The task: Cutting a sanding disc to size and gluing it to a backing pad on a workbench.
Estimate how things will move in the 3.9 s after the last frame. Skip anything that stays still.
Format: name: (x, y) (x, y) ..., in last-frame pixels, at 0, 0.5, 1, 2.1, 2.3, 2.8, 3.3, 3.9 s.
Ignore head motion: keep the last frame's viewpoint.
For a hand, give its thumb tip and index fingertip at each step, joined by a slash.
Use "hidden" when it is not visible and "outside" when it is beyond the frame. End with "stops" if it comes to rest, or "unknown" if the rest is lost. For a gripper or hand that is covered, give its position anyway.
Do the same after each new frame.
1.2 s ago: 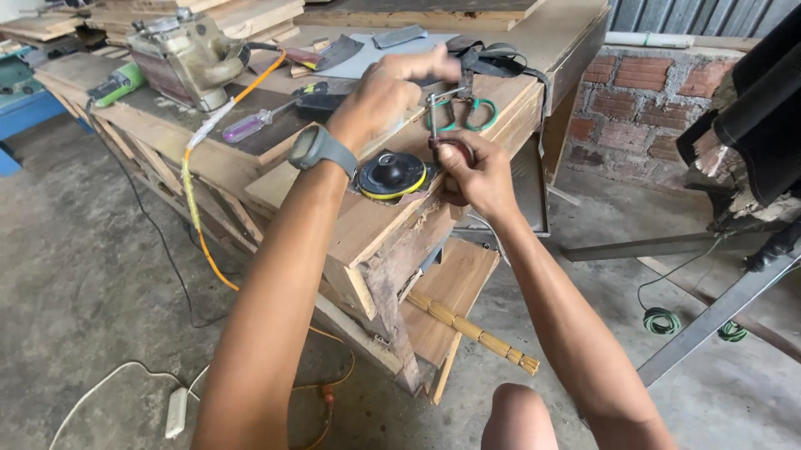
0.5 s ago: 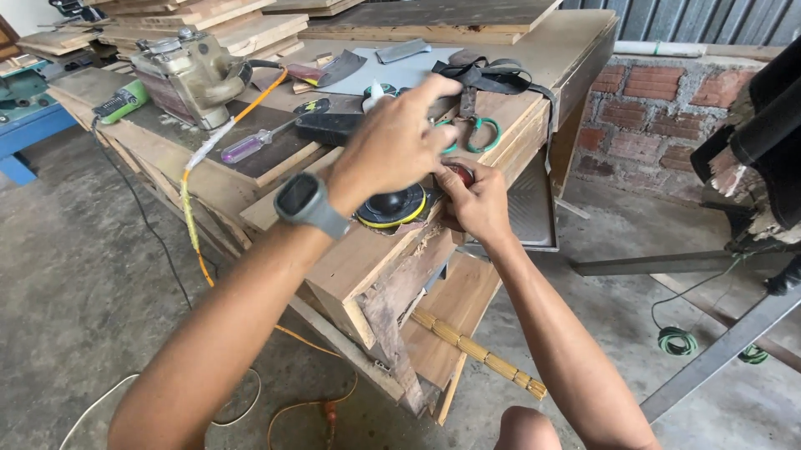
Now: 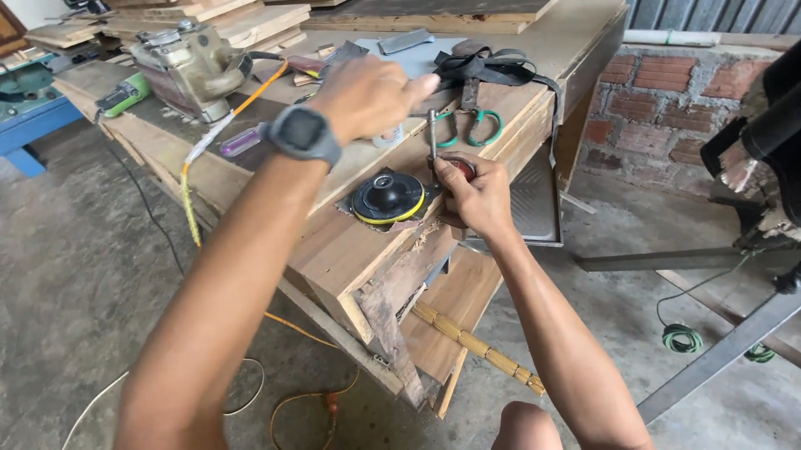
black and yellow backing pad with sandpaper: (388, 198) (388, 208) (406, 214) (309, 170) stops
small red disc attachment with metal shaft: (451, 164) (442, 167) (444, 167) (454, 188) (426, 152) (434, 172) (429, 159) hidden
white glue bottle: (389, 130) (400, 100) stops
left hand: (440, 76)/(401, 101) (404, 130)/(390, 80) (409, 191)/(392, 168) (307, 104)/(303, 94) (390, 121)/(396, 100) (430, 163)/(432, 158) (423, 145)/(424, 149) (411, 179)/(414, 184)
right hand: (437, 161)/(433, 166) (432, 163)/(430, 173) (433, 167)/(438, 179) (439, 194)/(460, 185) (440, 188)/(449, 177) (424, 139)/(430, 96) (429, 149)/(451, 147) (327, 140)/(348, 149)

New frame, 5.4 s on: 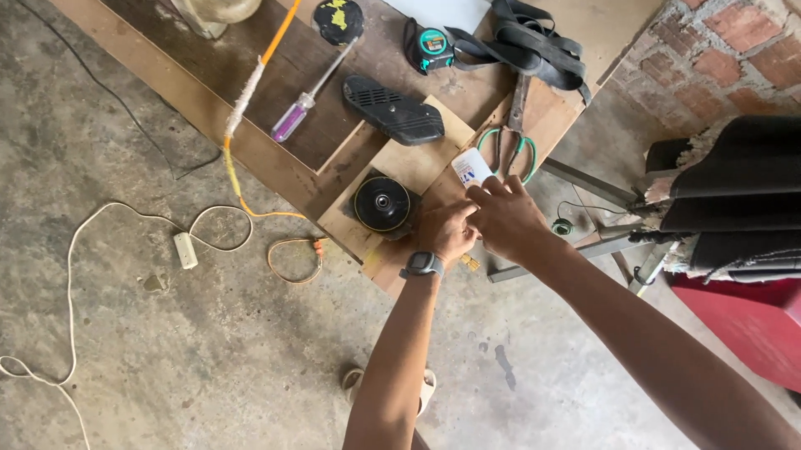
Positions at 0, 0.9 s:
right hand: (484, 230)/(473, 226) (486, 218)/(479, 162)

